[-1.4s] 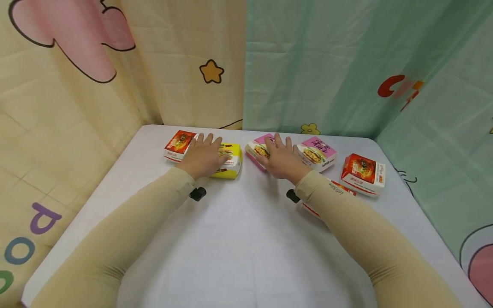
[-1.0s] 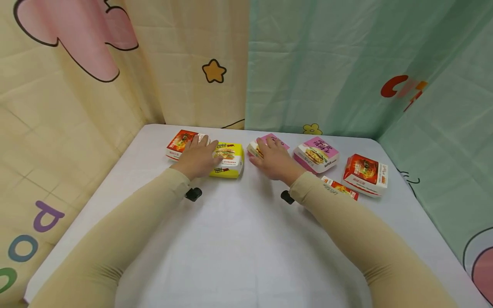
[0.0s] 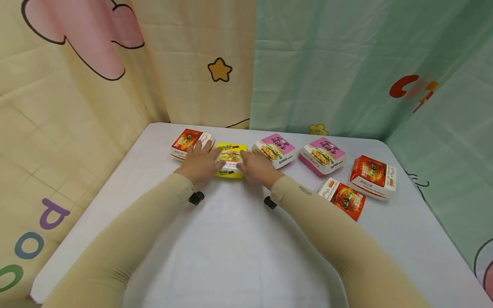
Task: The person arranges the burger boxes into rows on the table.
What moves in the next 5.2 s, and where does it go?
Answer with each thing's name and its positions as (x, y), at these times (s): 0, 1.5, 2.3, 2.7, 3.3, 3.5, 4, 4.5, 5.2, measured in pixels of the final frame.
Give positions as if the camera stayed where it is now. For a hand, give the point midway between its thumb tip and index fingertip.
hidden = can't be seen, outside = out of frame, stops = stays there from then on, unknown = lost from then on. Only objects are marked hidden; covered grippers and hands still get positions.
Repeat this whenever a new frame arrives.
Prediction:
yellow burger box: (230, 160) (227, 170) (217, 184) (214, 190) stops
left hand: (221, 156) (217, 167) (206, 181) (203, 187) (200, 190) (199, 190) (199, 190) (198, 189) (184, 161)
right hand: (236, 158) (233, 170) (224, 185) (221, 191) (219, 195) (219, 196) (219, 195) (220, 191) (228, 174)

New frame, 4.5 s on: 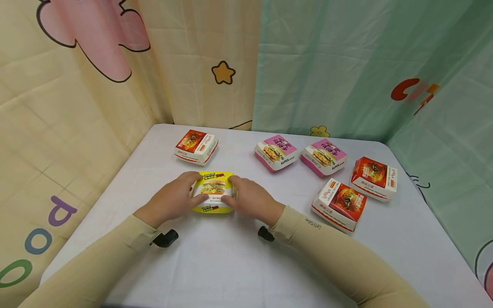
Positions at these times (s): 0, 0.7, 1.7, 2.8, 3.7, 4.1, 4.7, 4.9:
red and white burger box: (196, 146) (196, 146) (200, 146) (210, 150) (218, 153) stops
left hand: (201, 188) (188, 160) (191, 148) (198, 149) (205, 152) (207, 153) stops
right hand: (223, 190) (231, 174) (237, 165) (234, 154) (226, 154) stops

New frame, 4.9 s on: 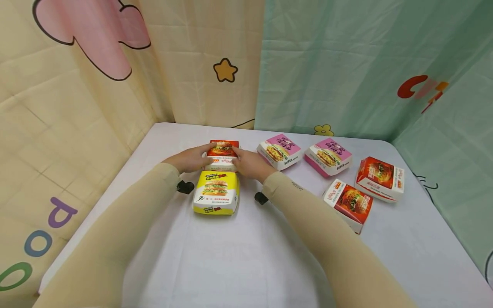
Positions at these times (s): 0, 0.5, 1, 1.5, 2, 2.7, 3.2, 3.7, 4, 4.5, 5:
right hand: (229, 154) (230, 154) (230, 155) (230, 154) (229, 154) (229, 153) (230, 153) (233, 150) (233, 147) (243, 141) (258, 140)

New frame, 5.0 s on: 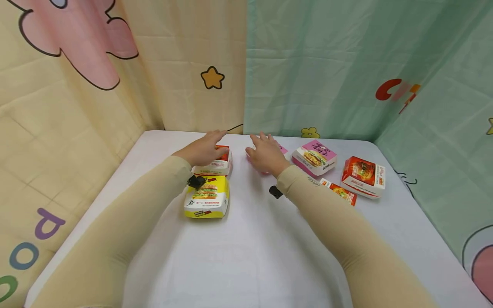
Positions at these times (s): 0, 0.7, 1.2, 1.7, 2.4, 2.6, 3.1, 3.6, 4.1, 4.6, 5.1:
pink burger box: (270, 155) (267, 155) (267, 155) (263, 157) (263, 158) (262, 158) (263, 158) (263, 158) (264, 159) stops
left hand: (226, 141) (246, 141) (253, 142) (258, 146) (256, 152) (256, 152) (256, 153) (256, 153) (255, 155) (254, 157) (252, 160)
right hand: (247, 143) (264, 148) (266, 157) (264, 159) (266, 155) (267, 156) (266, 157) (266, 157) (265, 158) stops

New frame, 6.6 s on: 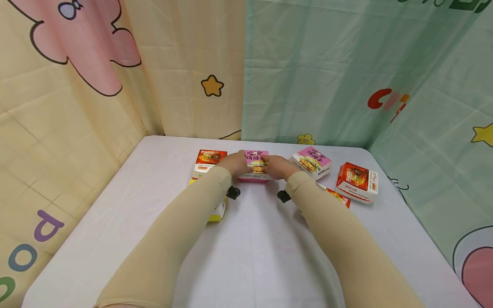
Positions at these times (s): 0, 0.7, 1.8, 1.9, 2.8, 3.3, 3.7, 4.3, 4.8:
left hand: (246, 165) (246, 165) (257, 156) (260, 156) (279, 165) (301, 183) (318, 198) (318, 202) (317, 203)
right hand: (260, 162) (260, 163) (274, 155) (277, 155) (298, 164) (318, 189) (321, 202) stops

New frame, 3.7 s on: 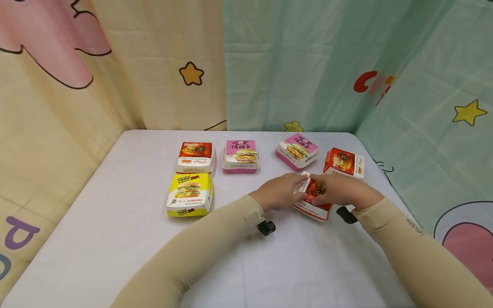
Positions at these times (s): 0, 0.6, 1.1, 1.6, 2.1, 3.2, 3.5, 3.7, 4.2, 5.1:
red and white burger box: (312, 197) (313, 196) (312, 197) (309, 195) (292, 198) (266, 197) (259, 197) (255, 196) (245, 194) (243, 195)
left hand: (306, 187) (306, 191) (305, 192) (299, 192) (284, 194) (260, 193) (252, 193) (248, 192) (240, 189) (237, 191)
right hand: (309, 191) (308, 192) (308, 192) (308, 192) (293, 192) (278, 191) (272, 191) (267, 191) (256, 193) (254, 190)

